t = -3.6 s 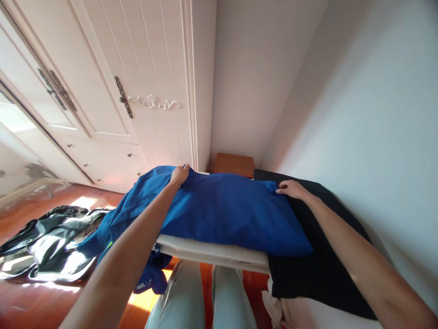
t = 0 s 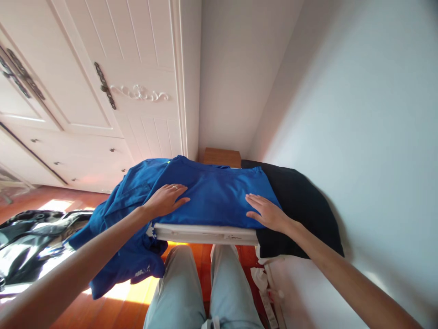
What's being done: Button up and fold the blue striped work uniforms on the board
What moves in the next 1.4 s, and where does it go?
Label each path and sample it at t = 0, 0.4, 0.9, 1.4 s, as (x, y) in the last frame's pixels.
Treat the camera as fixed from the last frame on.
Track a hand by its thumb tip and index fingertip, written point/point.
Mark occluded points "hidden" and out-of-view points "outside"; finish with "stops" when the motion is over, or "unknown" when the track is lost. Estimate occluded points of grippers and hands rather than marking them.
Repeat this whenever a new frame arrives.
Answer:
left hand: (189, 199)/(189, 189) (192, 172)/(189, 165) (187, 164)/(187, 160) (169, 231)/(164, 233)
right hand: (246, 214)/(243, 198) (229, 179)/(232, 173) (243, 176)/(246, 170) (219, 249)/(212, 241)

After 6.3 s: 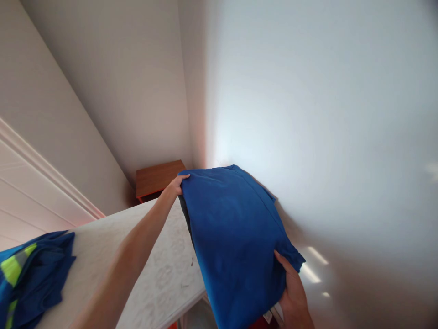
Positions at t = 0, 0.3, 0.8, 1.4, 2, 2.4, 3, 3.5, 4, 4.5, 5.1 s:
blue striped work jacket: (238, 238) (229, 226) (228, 231) stops
left hand: (190, 175)/(193, 177) (182, 166)/(183, 168) unknown
right hand: (275, 252)/(273, 244) (268, 230)/(272, 224) (286, 232)/(280, 229) (286, 233)/(283, 232) (258, 211)/(257, 202) (201, 178)/(204, 173) (218, 172)/(221, 171) (228, 181)/(227, 179) (218, 209)/(216, 194) (218, 214)/(217, 198) (262, 252)/(262, 230)

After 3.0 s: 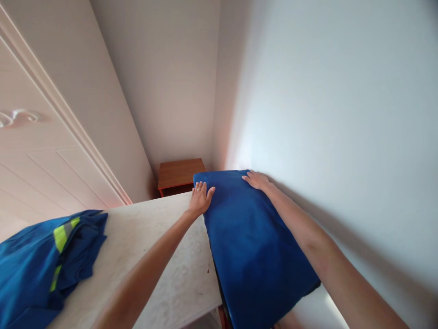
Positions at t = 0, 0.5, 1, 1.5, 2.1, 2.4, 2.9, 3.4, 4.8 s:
left hand: (214, 189)/(207, 184) (234, 238)/(230, 215) (235, 245)/(227, 221) (237, 257)/(229, 231) (256, 300)/(252, 262) (247, 311)/(245, 275) (242, 309)/(244, 278) (243, 311)/(243, 278) (248, 326)/(241, 291)
right hand: (242, 177)/(244, 175) (253, 188)/(250, 186) (240, 216)/(239, 200) (240, 222)/(240, 204) (286, 277)/(289, 251) (295, 276)/(296, 250) (271, 205)/(273, 193) (276, 207)/(278, 197) (207, 202)/(203, 195)

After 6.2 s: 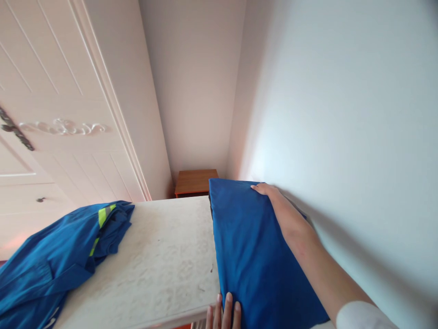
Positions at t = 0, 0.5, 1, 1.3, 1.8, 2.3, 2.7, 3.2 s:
blue striped work jacket: (58, 256) (58, 256) (58, 256) (58, 256) (58, 256) (58, 256) (58, 256) (72, 273)
right hand: (250, 187)/(254, 188) (249, 185)/(254, 188) (250, 194)/(248, 192) (253, 192)/(251, 191) (263, 215)/(261, 202) (309, 292)/(306, 264) outside/(297, 310) outside/(154, 322)

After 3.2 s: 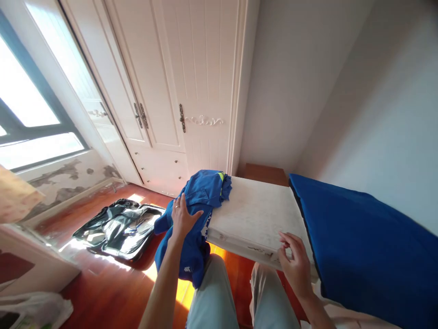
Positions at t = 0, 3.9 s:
left hand: (199, 210)/(185, 195) (226, 195)/(223, 181)

